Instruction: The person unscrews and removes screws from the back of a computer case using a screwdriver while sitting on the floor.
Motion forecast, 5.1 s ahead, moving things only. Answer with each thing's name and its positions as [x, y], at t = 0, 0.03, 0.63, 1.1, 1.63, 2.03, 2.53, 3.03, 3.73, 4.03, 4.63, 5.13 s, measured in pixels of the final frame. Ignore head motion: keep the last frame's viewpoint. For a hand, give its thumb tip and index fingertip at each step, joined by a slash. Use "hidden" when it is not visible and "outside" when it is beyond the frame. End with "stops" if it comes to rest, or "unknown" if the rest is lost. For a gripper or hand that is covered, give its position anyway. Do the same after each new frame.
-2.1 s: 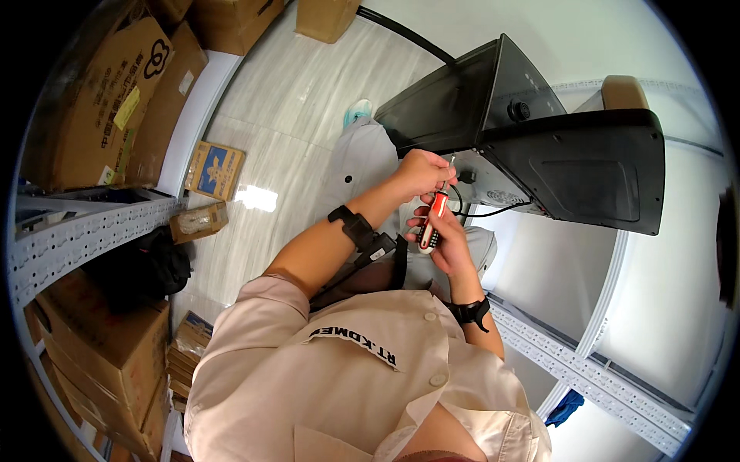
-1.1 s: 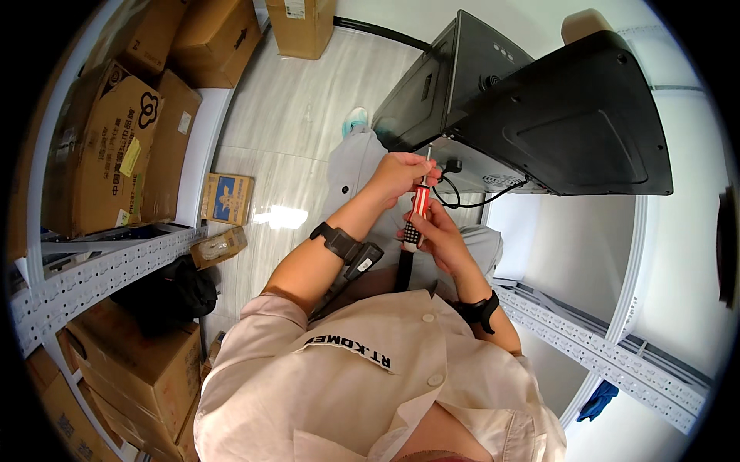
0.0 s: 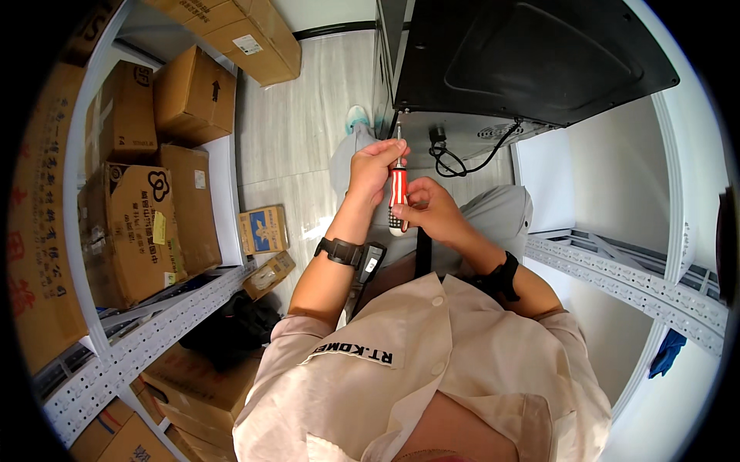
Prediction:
left hand: [400, 143]/[403, 144] [400, 143]/[403, 144] [399, 142]/[404, 142] [400, 140]/[402, 140] [402, 139]/[405, 141] [395, 138]/[406, 140] [403, 137]/[408, 143] [401, 138]/[409, 139] [407, 134]/[417, 140] [412, 135]/[415, 145] [402, 138]/[414, 140] [402, 139]/[408, 141]
right hand: [395, 207]/[401, 193] [395, 207]/[399, 192] [389, 213]/[400, 197] [401, 198]/[391, 188] [393, 217]/[408, 191] [404, 204]/[397, 193] [399, 207]/[410, 191] [414, 195]/[404, 189] [415, 193]/[400, 188] [401, 204]/[404, 194] [410, 198]/[405, 193] [410, 199]/[402, 195]

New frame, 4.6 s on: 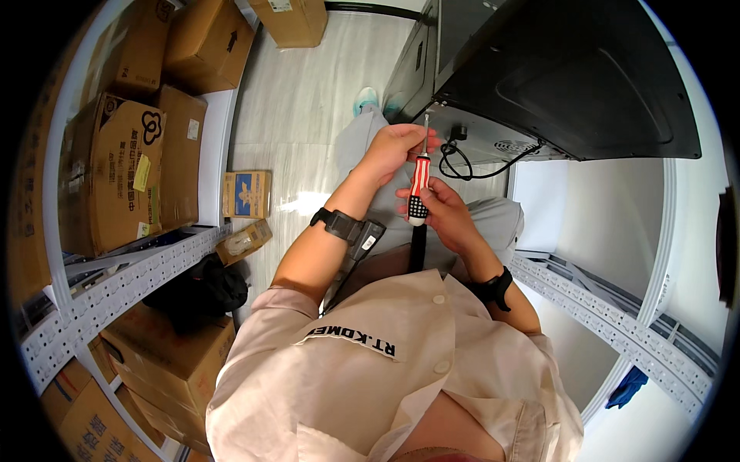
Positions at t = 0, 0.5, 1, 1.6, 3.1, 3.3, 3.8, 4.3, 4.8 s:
red and white flag-pattern screwdriver: [421, 172] [418, 171] [422, 172] [418, 168] [574, 243] [606, 252] [680, 263] [685, 248] [659, 224]
left hand: [424, 129]/[434, 134] [423, 130]/[427, 134] [424, 128]/[427, 135] [424, 133]/[424, 137] [569, 258]/[580, 249] [602, 269]/[609, 258] [675, 289]/[677, 270] [683, 270]/[679, 255] [658, 253]/[656, 244]
right hand: [419, 190]/[414, 184] [418, 191]/[410, 186] [421, 188]/[416, 184] [398, 206]/[408, 193] [632, 298]/[634, 299] [650, 311]/[653, 314] [645, 307]/[646, 308] [657, 311]/[656, 311] [668, 262]/[671, 260]

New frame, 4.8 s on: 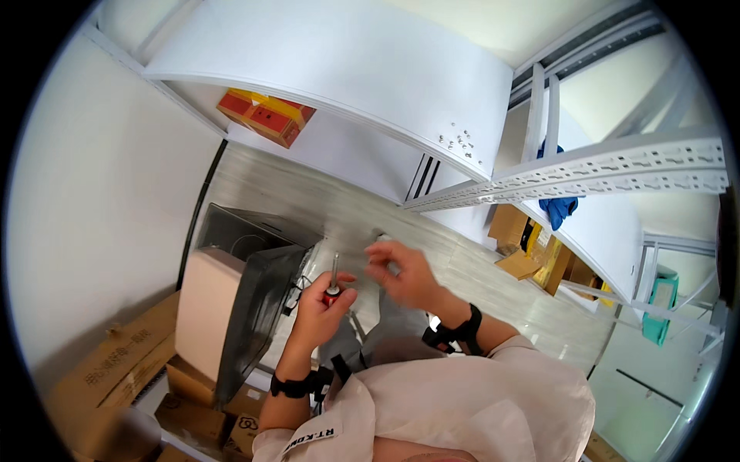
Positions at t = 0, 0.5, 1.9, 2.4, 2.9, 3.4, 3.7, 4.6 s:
red and white flag-pattern screwdriver: [332, 292] [340, 290] [362, 343] [373, 324] [367, 323] [346, 273] [340, 259] [336, 263]
small metal screw: hidden [354, 287] [332, 353] [333, 331] [324, 325] [313, 264] [311, 249] [307, 249]
left hand: [354, 294]/[351, 282] [355, 291]/[353, 285] [327, 354]/[334, 347] [328, 334]/[331, 328] [322, 329]/[325, 322] [309, 266]/[314, 261] [309, 251]/[312, 246] [305, 250]/[309, 246]
right hand: [372, 267]/[374, 253] [359, 289]/[360, 284] [373, 345]/[365, 332] [388, 330]/[378, 315] [386, 331]/[376, 319] [358, 281]/[356, 271] [351, 268]/[351, 259] [347, 272]/[348, 262]

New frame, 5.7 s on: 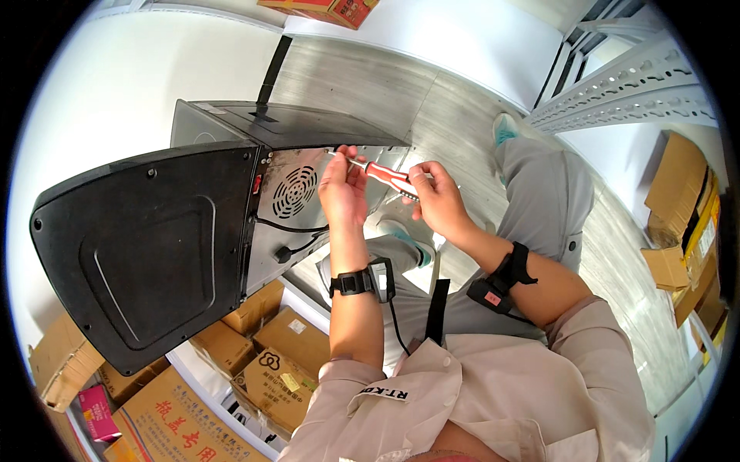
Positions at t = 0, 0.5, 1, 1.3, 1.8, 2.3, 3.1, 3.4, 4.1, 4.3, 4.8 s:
left hand: [338, 155]/[347, 149] [348, 159]/[357, 158] [367, 166]/[373, 170] [368, 168]/[381, 161] [387, 157]/[386, 164] [393, 166]/[391, 169] [377, 169]/[385, 162] [380, 169]/[388, 168] [376, 172]/[383, 167] [382, 175]/[388, 170] [378, 175]/[385, 174]
right hand: [409, 173]/[410, 176] [402, 189]/[410, 175] [401, 197]/[414, 168] [419, 168]/[408, 174] [410, 186]/[416, 167] [405, 190]/[411, 175] [414, 174]/[403, 180] [397, 194]/[404, 174] [411, 175]/[406, 174] [403, 186]/[403, 176] [403, 178]/[404, 169]

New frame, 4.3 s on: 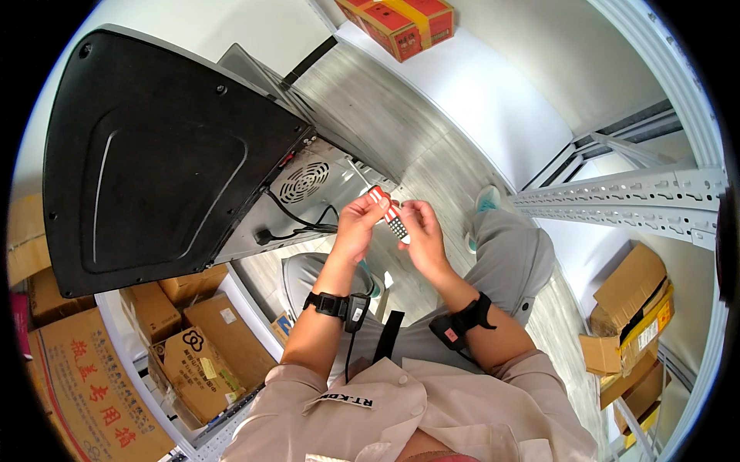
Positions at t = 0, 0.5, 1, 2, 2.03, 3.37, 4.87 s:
red and white flag-pattern screwdriver: [380, 199] [383, 197] [382, 197] [385, 205] [382, 206] [291, 185] hidden
left hand: [386, 200]/[391, 198] [381, 198]/[385, 201] [379, 194]/[384, 197] [388, 205]/[390, 206] [389, 206]/[390, 206] [350, 177]/[348, 194] unknown
right hand: [400, 216]/[402, 208] [404, 210]/[405, 202] [396, 214]/[405, 202] [409, 210]/[399, 218] [407, 212]/[398, 219] [595, 103]/[594, 101] [679, 111]/[684, 108]

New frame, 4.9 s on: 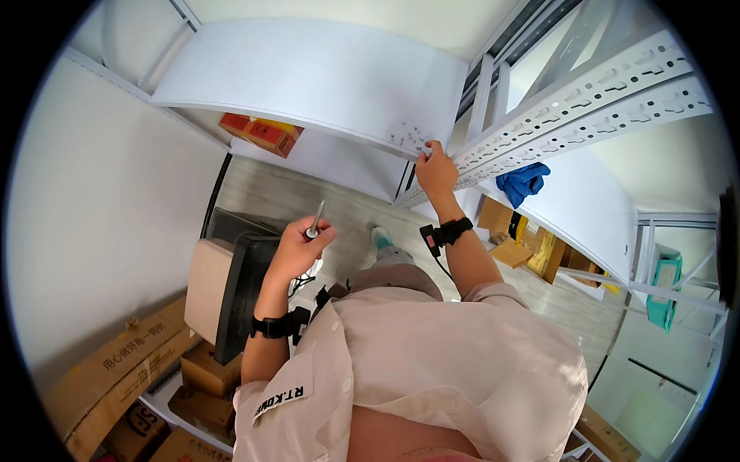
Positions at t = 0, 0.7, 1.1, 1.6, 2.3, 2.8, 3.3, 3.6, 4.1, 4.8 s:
red and white flag-pattern screwdriver: [312, 231] [305, 234] [304, 232] [298, 237] [331, 222] [330, 218] [311, 213] [316, 251] [337, 289] [367, 349]
small metal screw: hidden hidden hidden hidden hidden [427, 144] [373, 199] [337, 238] [354, 281] [345, 313]
left hand: [334, 231]/[329, 235] [325, 233]/[322, 236] [323, 232]/[321, 234] [318, 235]/[316, 238] [350, 224]/[346, 227] [348, 219]/[345, 222] [333, 209]/[333, 210] [334, 243]/[335, 240] [352, 284]/[350, 283] [358, 357]/[359, 352]
right hand: [424, 154]/[429, 146] [420, 151]/[422, 145] [424, 150]/[425, 145] [426, 146]/[427, 142] [423, 140]/[426, 139] [423, 142]/[425, 140] [356, 196]/[357, 193] [340, 241]/[340, 234] [354, 287]/[351, 278] [380, 343]/[369, 329]

